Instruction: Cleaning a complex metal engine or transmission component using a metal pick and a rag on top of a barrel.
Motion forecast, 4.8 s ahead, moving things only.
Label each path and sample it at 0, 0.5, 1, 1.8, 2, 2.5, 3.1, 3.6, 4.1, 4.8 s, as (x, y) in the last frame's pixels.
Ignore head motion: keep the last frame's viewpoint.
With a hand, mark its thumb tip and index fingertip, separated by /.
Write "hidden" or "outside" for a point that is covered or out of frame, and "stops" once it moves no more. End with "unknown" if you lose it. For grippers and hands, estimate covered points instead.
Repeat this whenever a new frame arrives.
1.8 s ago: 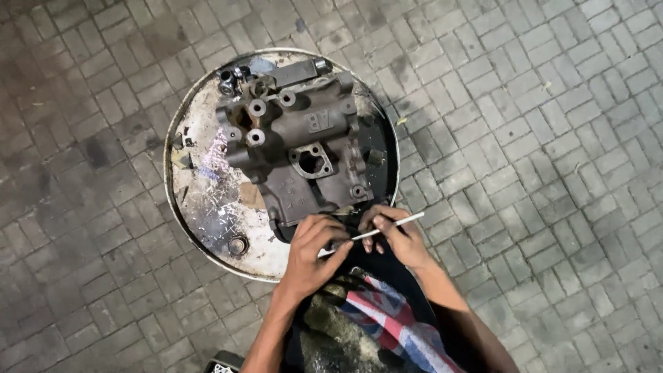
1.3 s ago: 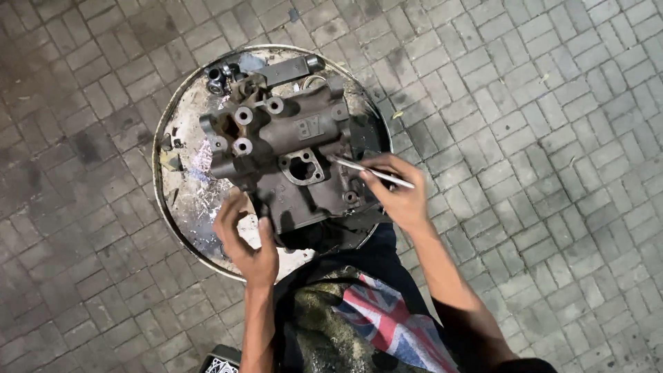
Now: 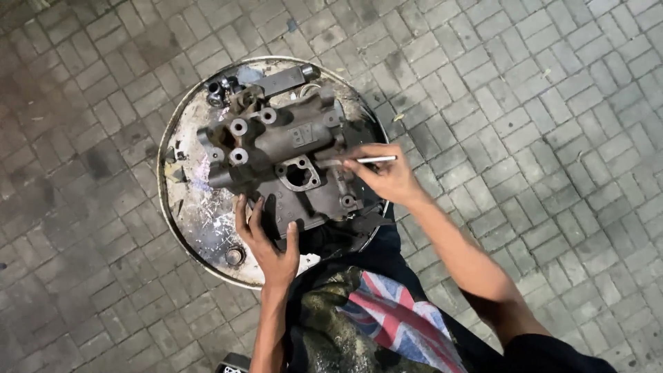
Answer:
grey cast metal engine housing: (287, 162) (288, 160) (290, 161) (286, 157) (283, 154) (272, 158) (277, 162) stops
thin metal pick: (357, 161) (358, 152) (383, 190) (394, 233) (403, 226) (374, 171) (344, 153) (352, 168) (356, 169) (335, 166)
left hand: (292, 221)/(262, 201) (292, 220)/(264, 201) (288, 219)/(241, 203) (286, 217)/(234, 202) (271, 195)/(214, 199) (255, 173)/(209, 179) (261, 174)/(210, 186) (265, 169)/(210, 180) (261, 180)/(210, 189) (257, 172)/(204, 184)
right hand: (343, 165)/(344, 169) (341, 148)/(339, 155) (367, 180)/(364, 185) (402, 240)/(398, 224) (412, 225)/(402, 215) (381, 171)/(372, 168) (353, 156)/(334, 152) (362, 170)/(345, 172) (363, 171)/(344, 173) (351, 182)/(340, 183)

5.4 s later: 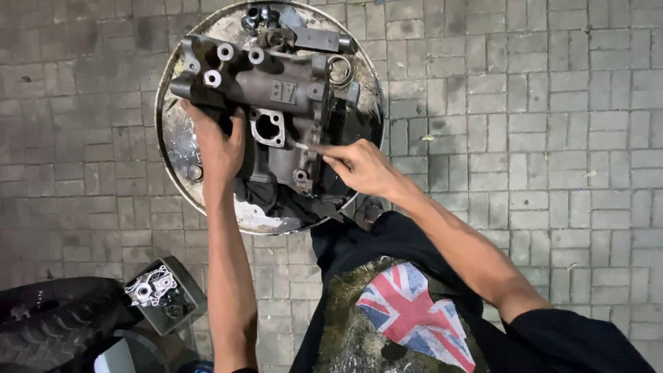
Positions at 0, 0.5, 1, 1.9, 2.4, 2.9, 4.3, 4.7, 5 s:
thin metal pick: (321, 151) (323, 144) (324, 150) (321, 140) (314, 124) (305, 122) hidden hidden (267, 115)
left hand: (239, 111)/(183, 96) (240, 108)/(185, 91) (236, 109)/(192, 85) (239, 109)/(185, 90) (234, 108)/(188, 84) (236, 110)/(201, 89) (239, 113)/(185, 88) (234, 116)/(199, 87) (234, 114)/(199, 89)
right hand: (327, 157)/(309, 146) (329, 151)/(313, 143) (331, 154)/(315, 145) (327, 149)/(311, 138) (327, 145)/(315, 138) (329, 141)/(310, 130) (322, 135)/(325, 141) (303, 127)/(311, 132) (306, 133)/(315, 129)

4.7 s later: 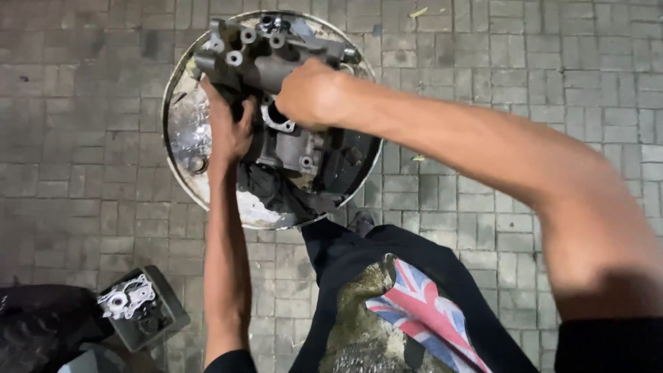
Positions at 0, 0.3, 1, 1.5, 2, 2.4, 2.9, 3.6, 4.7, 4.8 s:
thin metal pick: hidden (279, 100) hidden hidden hidden hidden hidden (314, 120) (317, 122) (315, 127)
right hand: (313, 111)/(320, 116) (314, 120)/(322, 117) (339, 110)/(339, 124) (327, 115)/(310, 122) (331, 104)/(328, 128) (325, 124)/(333, 131) (334, 131)/(337, 131) (324, 133)/(326, 135) (307, 126)/(306, 120) (304, 129)/(304, 126)

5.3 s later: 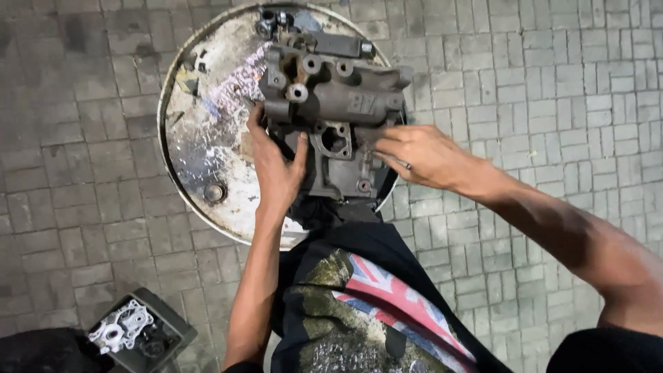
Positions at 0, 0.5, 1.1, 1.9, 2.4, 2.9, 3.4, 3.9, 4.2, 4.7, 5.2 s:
thin metal pick: (392, 159) (381, 151) (376, 143) (376, 144) (381, 137) (379, 133) (395, 161) (392, 157) (399, 148) (398, 140) (388, 153)
right hand: (379, 156)/(376, 153) (374, 154)/(371, 152) (374, 155)/(370, 156) (371, 158)/(372, 160) (369, 148)/(361, 145) (368, 140)/(360, 140) (381, 159)/(373, 159) (367, 153)/(359, 158) (379, 150)/(373, 150) (376, 150)/(370, 142) (370, 158)/(364, 157)

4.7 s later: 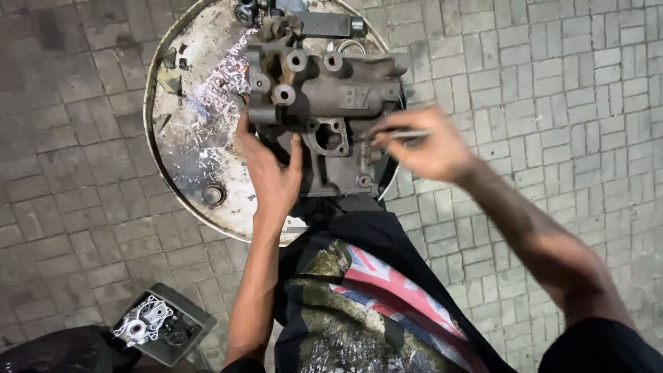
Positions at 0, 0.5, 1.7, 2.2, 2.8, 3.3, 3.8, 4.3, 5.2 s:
thin metal pick: (398, 135) (387, 149) (375, 184) (400, 146) (397, 156) (398, 148) (389, 144) (394, 140) (382, 137)
right hand: (374, 147)/(367, 138) (369, 155)/(363, 154) (362, 173)/(349, 174) (382, 155)/(376, 151) (376, 150)/(368, 149) (378, 144)/(372, 147) (375, 142)/(368, 144) (376, 149)/(371, 146) (372, 135)/(359, 140)

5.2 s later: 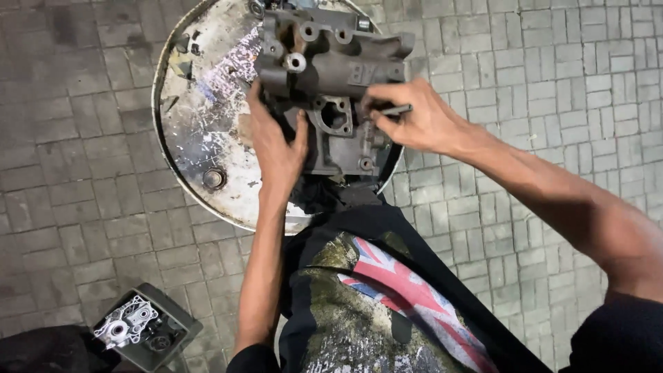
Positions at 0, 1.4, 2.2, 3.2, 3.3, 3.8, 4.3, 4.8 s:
thin metal pick: (386, 112) (406, 123) (405, 212) (416, 232) (418, 232) (419, 126) (420, 121) (415, 135)
left hand: (300, 107)/(257, 81) (298, 113)/(256, 78) (298, 113)/(257, 79) (303, 106)/(258, 87) (300, 111)/(254, 88) (294, 110)/(253, 86) (292, 109)/(256, 85) (248, 142)/(231, 123)
right hand: (376, 110)/(363, 114) (377, 129)/(375, 121) (396, 201)/(390, 215) (415, 225)/(396, 228) (419, 223)/(404, 223) (406, 118)/(402, 127) (408, 111)/(403, 118) (405, 127)/(399, 138)

